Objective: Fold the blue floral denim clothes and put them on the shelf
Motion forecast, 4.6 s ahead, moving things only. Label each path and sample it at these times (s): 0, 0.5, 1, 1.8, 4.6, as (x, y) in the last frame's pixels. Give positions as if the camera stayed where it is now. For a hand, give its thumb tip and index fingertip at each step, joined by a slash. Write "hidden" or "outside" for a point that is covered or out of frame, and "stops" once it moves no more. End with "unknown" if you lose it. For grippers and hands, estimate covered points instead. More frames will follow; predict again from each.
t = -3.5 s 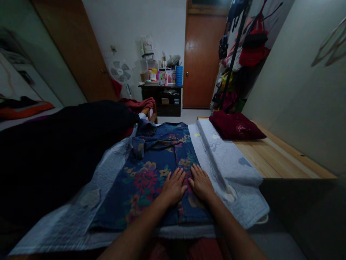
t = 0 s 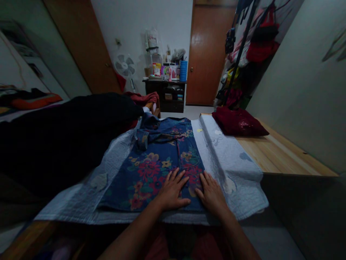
left hand: (189, 204)/(190, 178) (186, 200)/(188, 178) (156, 144)/(146, 135) (149, 137)/(141, 135) unknown
right hand: (197, 188)/(200, 175) (186, 170)/(186, 160) (186, 145)/(185, 146) (181, 142)/(180, 137) (178, 130)/(180, 127)

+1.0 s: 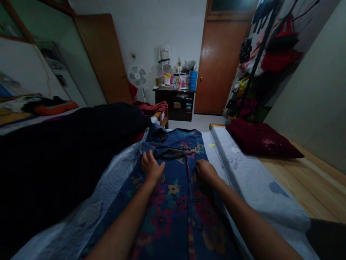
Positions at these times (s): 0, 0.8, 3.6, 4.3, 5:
left hand: (163, 162)/(152, 150) (155, 152)/(146, 149) unknown
right hand: (197, 165)/(196, 166) (191, 160)/(190, 153) (188, 144)/(190, 140) (188, 158)/(187, 155) (191, 158)/(187, 156)

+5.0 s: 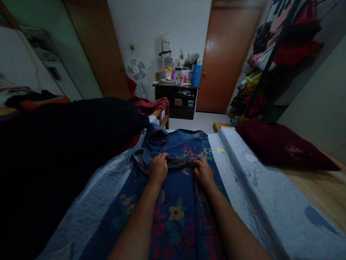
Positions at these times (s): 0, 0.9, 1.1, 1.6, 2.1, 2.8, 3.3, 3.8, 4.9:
left hand: (165, 161)/(170, 159) (173, 166)/(174, 161) (171, 168)/(173, 162) (170, 165)/(171, 165) (171, 159)/(172, 159) (172, 166)/(176, 163) (173, 167)/(177, 164) (178, 166)/(178, 163) (176, 168)/(178, 167)
right hand: (197, 168)/(192, 164) (200, 166)/(196, 165) (195, 167)/(195, 166) (192, 168)/(190, 164) (193, 167)/(192, 163) (197, 166)/(193, 161) (191, 164)/(191, 164) (193, 164)/(192, 165) (196, 166)/(190, 162)

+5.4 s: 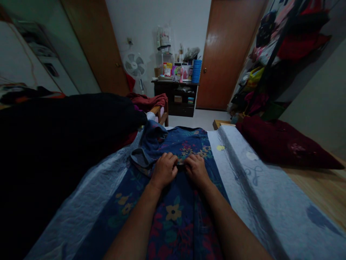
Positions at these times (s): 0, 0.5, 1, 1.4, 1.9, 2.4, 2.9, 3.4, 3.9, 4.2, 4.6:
left hand: (174, 166)/(177, 165) (174, 168)/(175, 169) (171, 148)/(170, 148) (169, 149)/(168, 147) (168, 142)/(168, 140) (182, 157)/(182, 153) (177, 159)/(178, 161) (188, 163)/(189, 162) stops
right hand: (186, 165)/(184, 165) (183, 168)/(182, 169) (183, 169)/(180, 169) (183, 170)/(181, 171) (183, 170)/(181, 172) (202, 159)/(199, 159) (198, 167)/(194, 164) (197, 167)/(191, 164) (192, 166)/(193, 164) (196, 166)/(194, 164) (197, 166)/(195, 163)

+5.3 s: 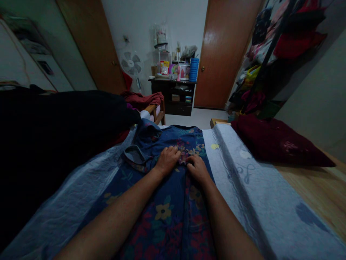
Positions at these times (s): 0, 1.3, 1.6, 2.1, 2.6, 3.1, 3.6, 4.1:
left hand: (178, 157)/(178, 157) (176, 160)/(177, 159) (172, 167)/(176, 163) (178, 135)/(175, 138) unknown
right hand: (190, 164)/(185, 163) (187, 163)/(182, 160) (186, 165)/(181, 164) (184, 167)/(182, 164) (184, 167)/(182, 165) (182, 164)/(180, 166) stops

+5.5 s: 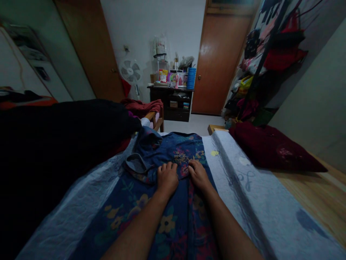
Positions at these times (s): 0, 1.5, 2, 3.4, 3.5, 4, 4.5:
left hand: (176, 173)/(177, 168) (176, 173)/(175, 159) (177, 173)/(175, 159) (176, 172)/(174, 159) (175, 172)/(174, 160) (177, 175)/(177, 171) (153, 180)/(154, 169)
right hand: (190, 167)/(187, 164) (187, 140)/(187, 140) (192, 142)/(191, 140) (192, 154)/(192, 152) (193, 158)/(193, 156) (196, 183)/(197, 171) (196, 204)/(193, 196)

